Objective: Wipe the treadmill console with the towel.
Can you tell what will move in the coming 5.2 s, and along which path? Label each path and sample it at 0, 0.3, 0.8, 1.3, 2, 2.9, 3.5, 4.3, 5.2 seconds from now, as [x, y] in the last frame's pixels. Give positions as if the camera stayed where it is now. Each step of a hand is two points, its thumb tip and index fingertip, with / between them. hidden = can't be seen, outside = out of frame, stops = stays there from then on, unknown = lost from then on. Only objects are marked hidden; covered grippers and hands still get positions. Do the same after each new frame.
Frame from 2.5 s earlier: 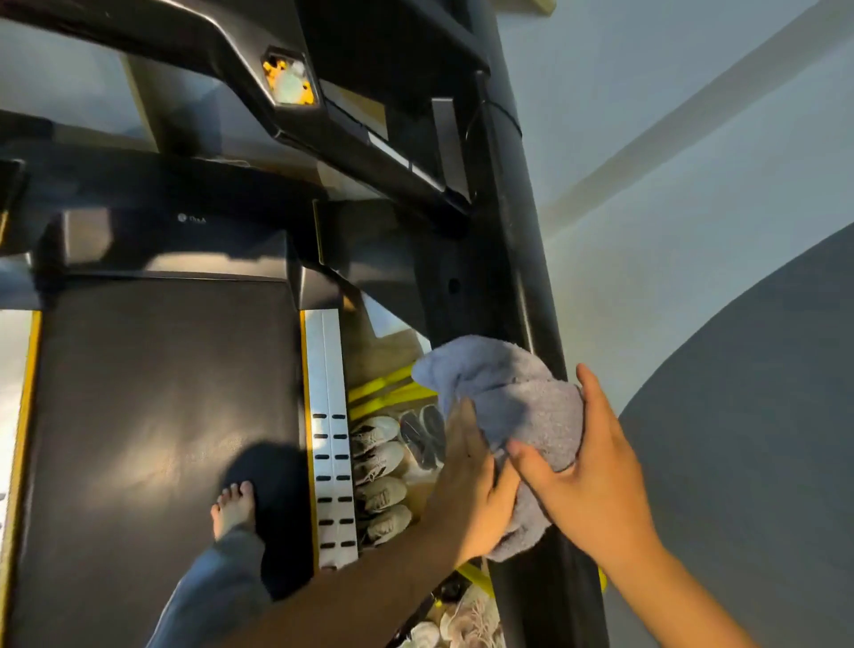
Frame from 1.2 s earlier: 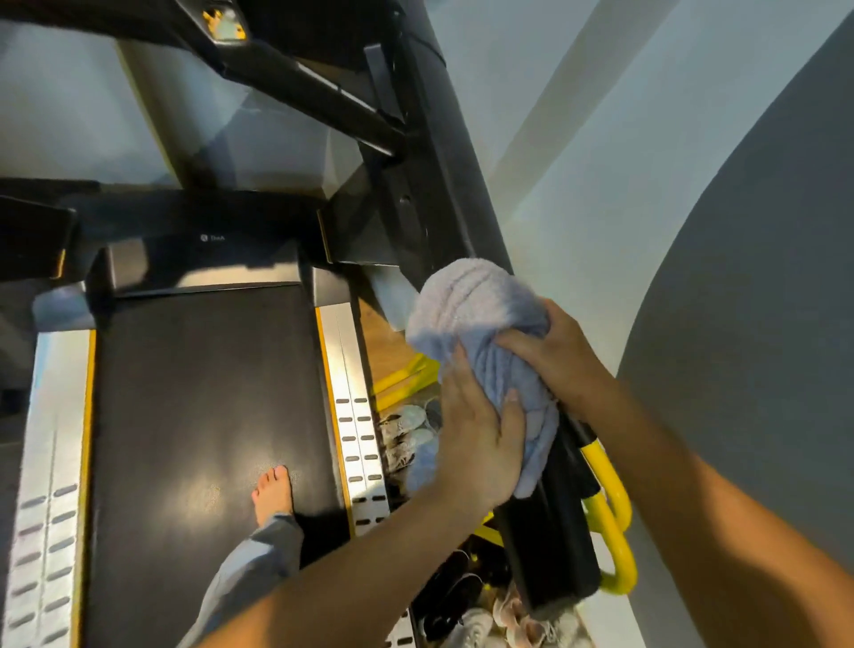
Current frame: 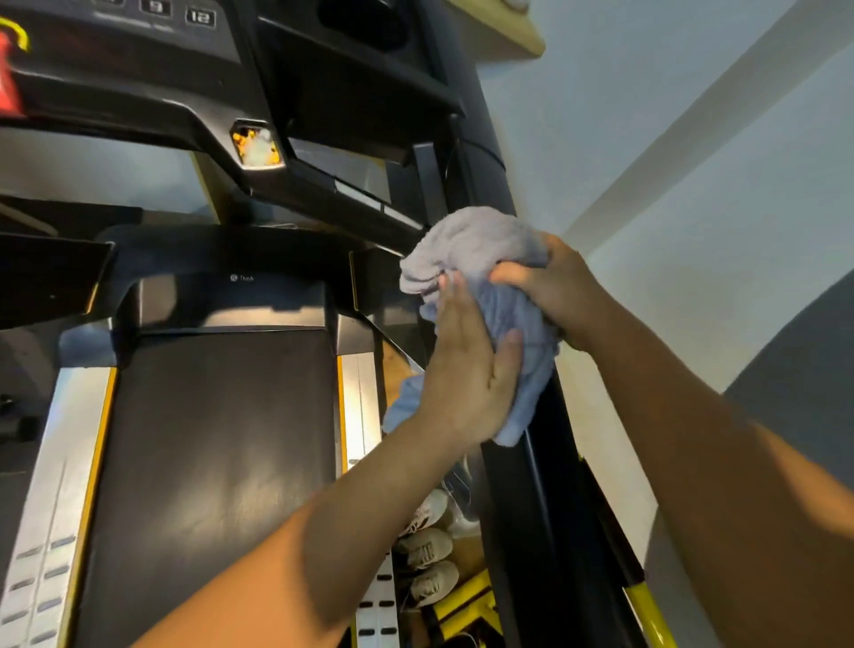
gray towel: [487, 294] [482, 243] [485, 261] [573, 545] [574, 534] outside outside outside [552, 583]
left hand: [511, 327]/[458, 277] [534, 280]/[515, 208] [571, 285]/[538, 276] [623, 598]/[619, 559] [591, 496]/[591, 470] outside [663, 640]/[650, 602] outside [514, 606]/[513, 537]
right hand: [487, 271]/[505, 247] [516, 250]/[486, 264] unknown

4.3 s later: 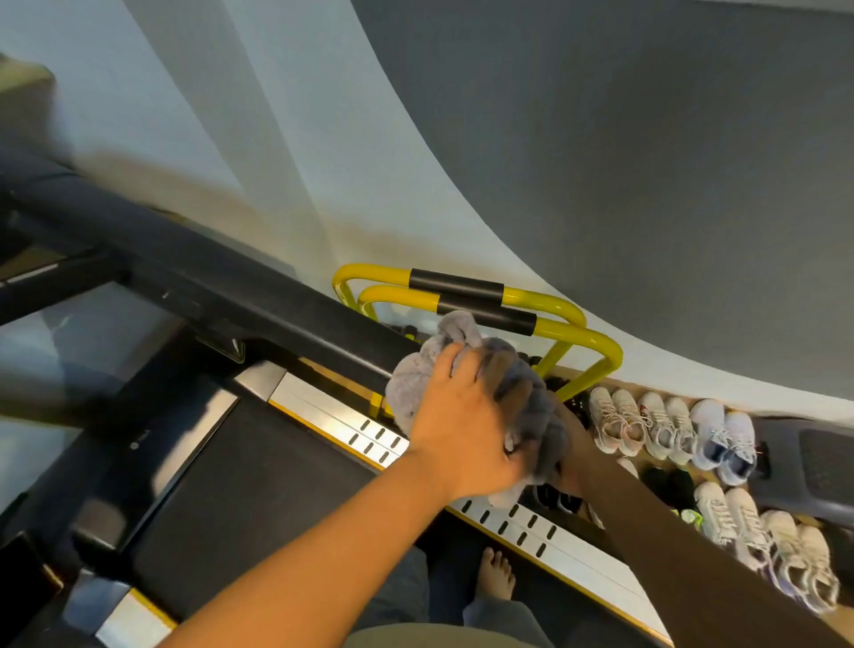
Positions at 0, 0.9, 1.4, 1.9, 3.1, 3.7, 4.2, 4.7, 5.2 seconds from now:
gray towel: [478, 394] [321, 339] [353, 371] [386, 405] [373, 349] [393, 359] [381, 321] [522, 365] [444, 410]
left hand: [533, 437]/[519, 397] [319, 372]/[286, 345] unknown
right hand: [540, 399]/[522, 409] [332, 368]/[343, 294] unknown

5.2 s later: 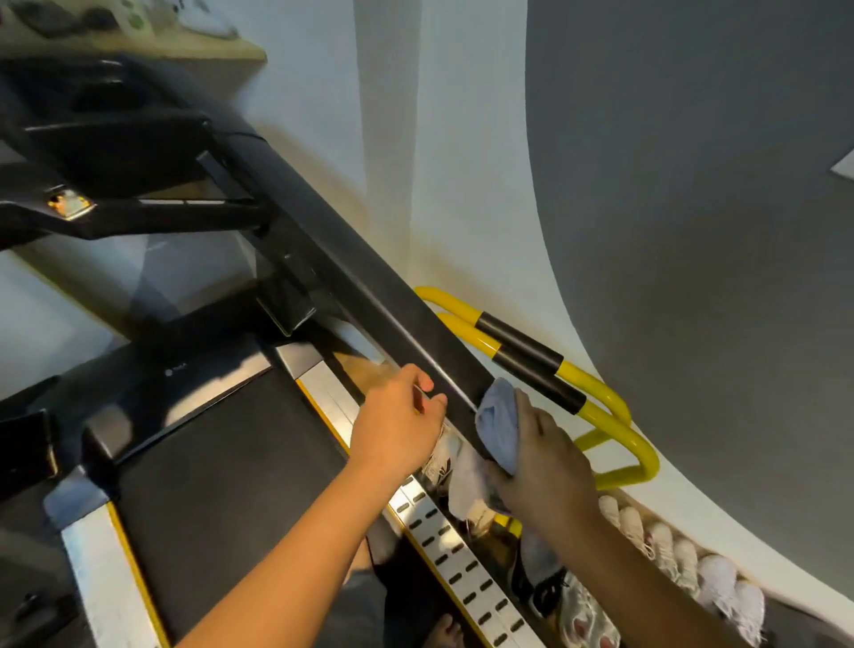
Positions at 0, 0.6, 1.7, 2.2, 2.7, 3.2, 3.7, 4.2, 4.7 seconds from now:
gray towel: [498, 448] [485, 421] [567, 394] [463, 433] [473, 396] [418, 343] [445, 399] [413, 366] [519, 455]
left hand: [443, 389]/[435, 389] [449, 382]/[447, 401] [468, 311]/[495, 327] [457, 381]/[448, 367] [452, 421]/[454, 384] [443, 339]/[430, 305] [441, 382]/[438, 375] [363, 320]/[391, 310] [374, 536]/[364, 518]
right hand: [474, 457]/[517, 384] [395, 512]/[402, 449] [613, 283]/[624, 281] [455, 441]/[473, 349] [442, 425]/[464, 363] [432, 347]/[446, 305] [434, 430]/[417, 356] [371, 343]/[358, 283] [488, 476]/[476, 429]

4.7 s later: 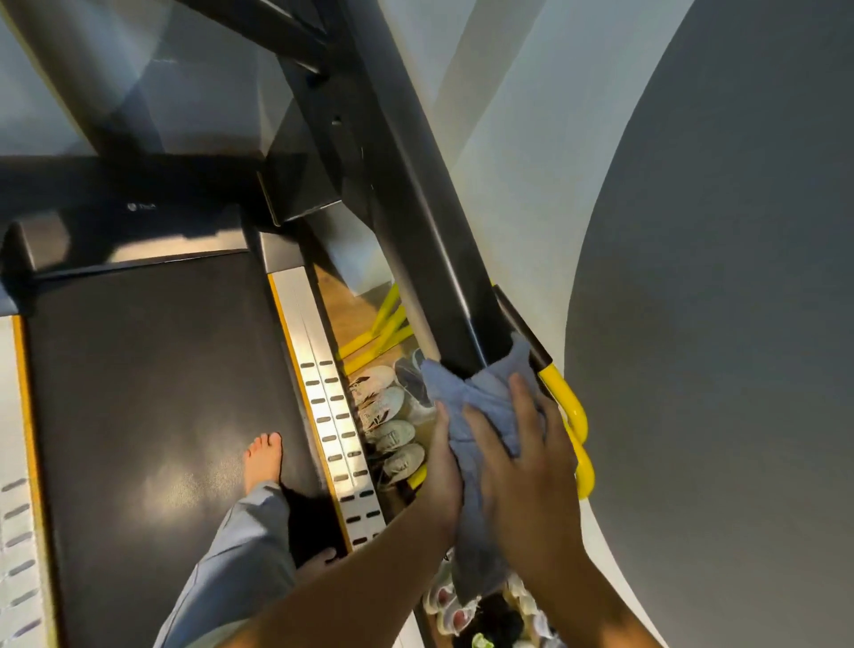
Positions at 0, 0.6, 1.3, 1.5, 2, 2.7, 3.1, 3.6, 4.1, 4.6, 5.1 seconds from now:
gray towel: [483, 434] [447, 359] [368, 150] [339, 81] [360, 113] outside outside [369, 88] outside outside [387, 148]
left hand: [298, 455]/[296, 435] [429, 297]/[459, 303] [332, 133]/[331, 148] [326, 68]/[315, 78] [367, 142]/[364, 150] [366, 20]/outside outside [406, 134]/[331, 71] outside [382, 9]/outside [392, 181]/[372, 164]
right hand: [469, 443]/[478, 392] [431, 341]/[484, 264] [349, 118]/[391, 43] [330, 58]/outside [347, 66]/[386, 42] outside outside [384, 56]/[396, 70] outside outside [387, 139]/[424, 82]

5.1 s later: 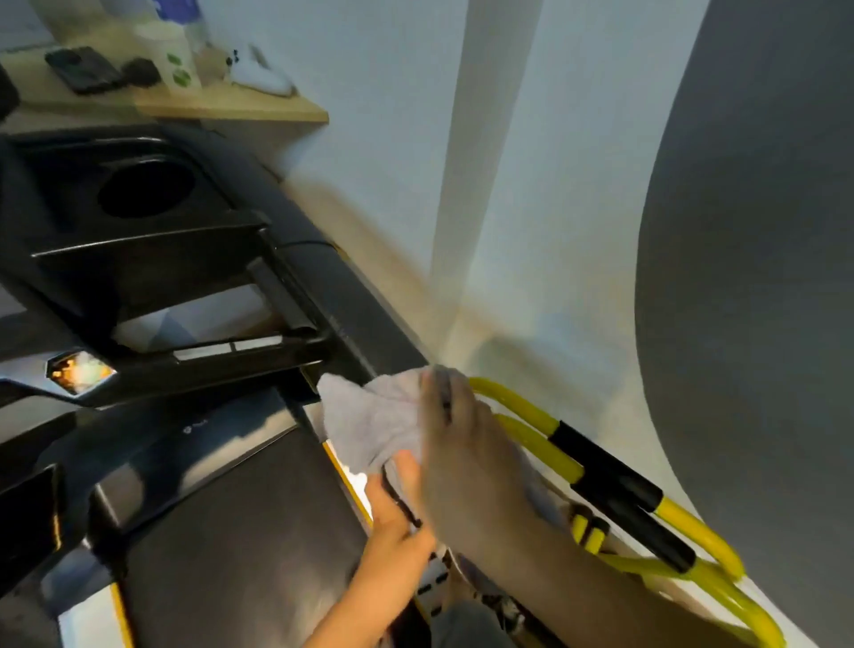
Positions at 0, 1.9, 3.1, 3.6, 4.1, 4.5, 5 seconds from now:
gray towel: [414, 434] [319, 339] [136, 166] [165, 169] [123, 173] [44, 205] [21, 196]
left hand: [429, 462]/[401, 436] [311, 365]/[288, 343] [197, 187]/[78, 141] [181, 191]/[139, 158] [78, 191]/[60, 137] [22, 268]/[17, 191] [64, 185]/[4, 174]
right hand: [413, 441]/[429, 362] [306, 297]/[323, 255] [105, 151]/[77, 115] [122, 152]/[155, 136] [96, 158]/[124, 131] [27, 182]/[28, 196] outside/[11, 202]

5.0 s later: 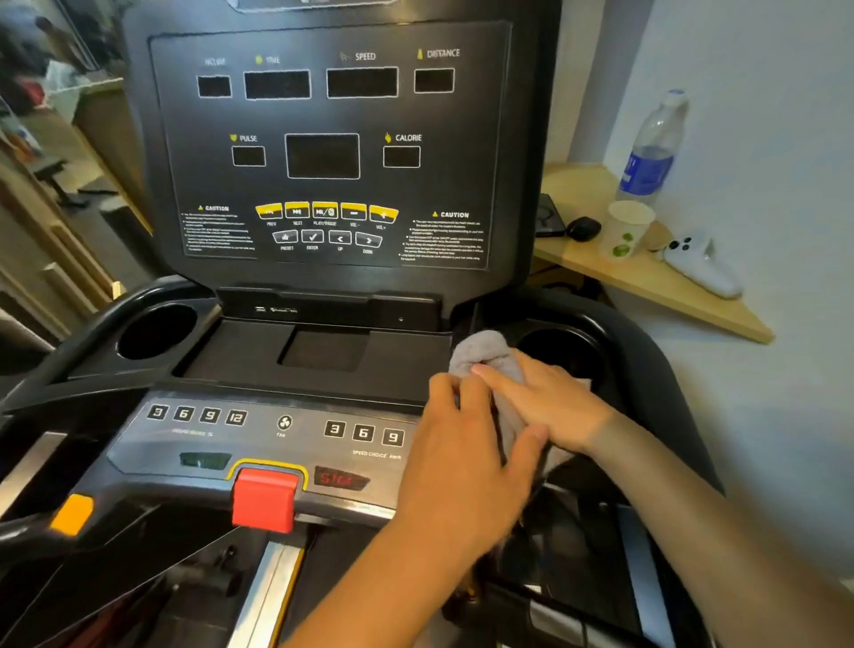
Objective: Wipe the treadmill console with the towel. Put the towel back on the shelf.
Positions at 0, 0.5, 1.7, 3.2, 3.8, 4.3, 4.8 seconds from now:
gray towel: [500, 394] [611, 472] [442, 310] [505, 288] [341, 184] [410, 114] hidden
left hand: [552, 427]/[504, 380] [652, 489]/[620, 413] [461, 258]/[436, 185] [392, 214]/[468, 230] [308, 168]/[261, 162] [369, 7]/outside unknown
right hand: [468, 362]/[476, 369] [615, 434]/[616, 396] [481, 267]/[484, 221] [671, 129]/[610, 145] [404, 48]/[458, 115] [494, 44]/[446, 73] unknown

